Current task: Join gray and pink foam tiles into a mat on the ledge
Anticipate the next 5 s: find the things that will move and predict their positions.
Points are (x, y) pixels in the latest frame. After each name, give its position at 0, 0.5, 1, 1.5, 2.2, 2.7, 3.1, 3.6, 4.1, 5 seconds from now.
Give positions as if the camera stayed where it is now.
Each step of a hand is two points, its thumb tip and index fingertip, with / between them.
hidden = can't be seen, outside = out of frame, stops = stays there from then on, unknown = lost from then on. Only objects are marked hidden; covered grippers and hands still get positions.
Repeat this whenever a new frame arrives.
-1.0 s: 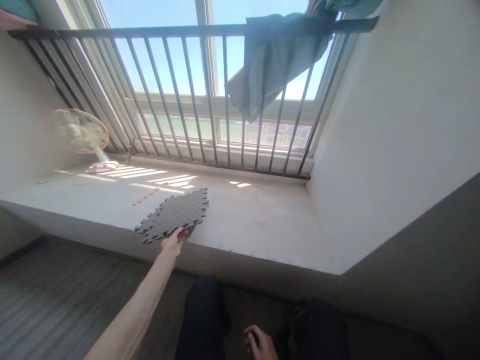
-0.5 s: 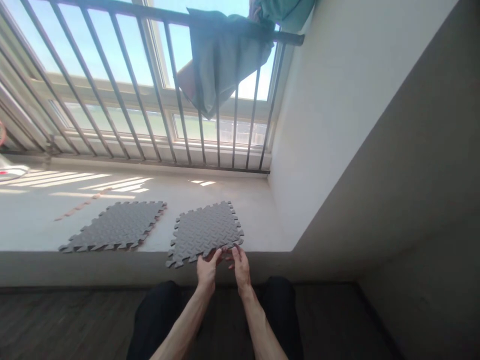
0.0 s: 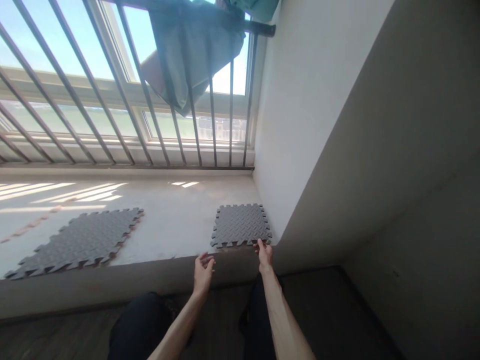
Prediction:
gray foam tile: (84, 239) (84, 239) (84, 239) (84, 239) (83, 238) (161, 242) (186, 234) (188, 229) stops
left hand: (212, 256)/(208, 252) (225, 261)/(222, 246) (226, 262)/(223, 245) (172, 255)/(169, 245) (100, 255)/(91, 259) (182, 259)/(175, 262) (166, 270)/(158, 274) (162, 249)/(151, 246) (164, 252)/(156, 248) (176, 243)/(160, 235)
right hand: (258, 236)/(258, 241) (271, 246)/(276, 243) (267, 247)/(274, 240) (271, 251)/(272, 246) (268, 251)/(267, 250) (204, 253)/(205, 247) (215, 244)/(220, 236) (215, 242)/(222, 230) (216, 241)/(222, 230) (218, 247)/(219, 238)

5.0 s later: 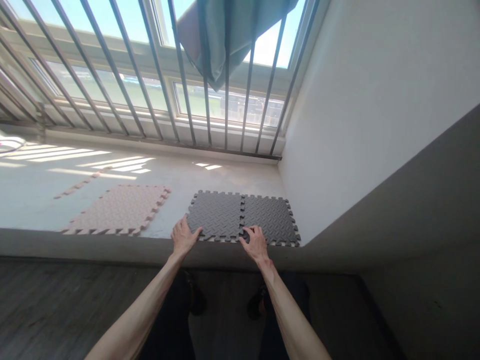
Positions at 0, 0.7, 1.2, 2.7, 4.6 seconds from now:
pink foam tile: (120, 209) (120, 209) (120, 209) (121, 210) (264, 184)
left hand: (200, 227)/(185, 216) (233, 241)/(235, 226) (232, 241)/(235, 225) (129, 232)/(121, 233) (250, 191)/(248, 189)
right hand: (242, 238)/(243, 229) (238, 232)/(238, 223) (237, 210)/(240, 199) (260, 277)/(254, 269) (281, 199)/(286, 192)

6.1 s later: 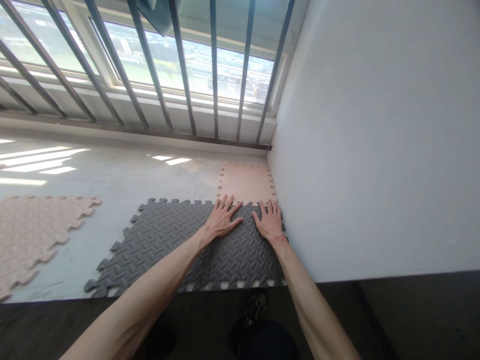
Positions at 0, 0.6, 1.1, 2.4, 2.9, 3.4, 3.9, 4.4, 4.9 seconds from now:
pink foam tile: (30, 236) (30, 236) (30, 236) (164, 218) (187, 185) (191, 181) (188, 181) (183, 181) (183, 181)
left hand: (243, 218)/(242, 202) (237, 238)/(233, 214) outside (68, 271)/(64, 259) (148, 207)/(142, 197) (163, 197)/(156, 189) (160, 200)/(159, 192) (182, 213)/(182, 196) (183, 215)/(182, 197)
right hand: (254, 212)/(261, 201) (255, 223)/(263, 210) (255, 326)/(253, 302) (182, 255)/(192, 235) (210, 204)/(220, 193) (215, 198)/(221, 189) (214, 205)/(211, 198) (208, 208)/(209, 201) (191, 215)/(202, 200)

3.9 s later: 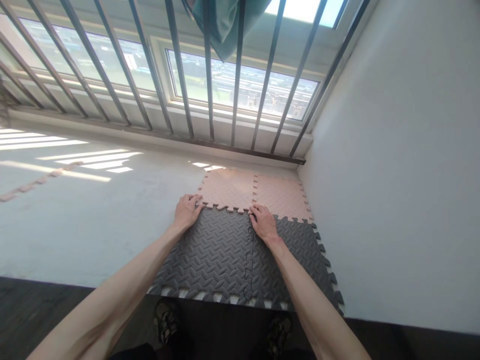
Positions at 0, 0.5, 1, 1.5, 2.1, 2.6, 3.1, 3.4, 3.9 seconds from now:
left hand: (202, 205)/(201, 197) (223, 221)/(221, 203) (223, 223)/(221, 204) (218, 220)/(208, 203) (218, 221)/(216, 205) (218, 221)/(216, 204) (217, 220)/(216, 204) (218, 219)/(208, 202) (222, 252)/(209, 231)
right hand: (252, 216)/(249, 208) (247, 218)/(246, 211) (230, 223)/(239, 209) (218, 223)/(228, 208) (241, 210)/(249, 199) (245, 187)/(253, 179) (244, 183)/(252, 176) (243, 201)/(247, 191) (235, 255)/(242, 235)

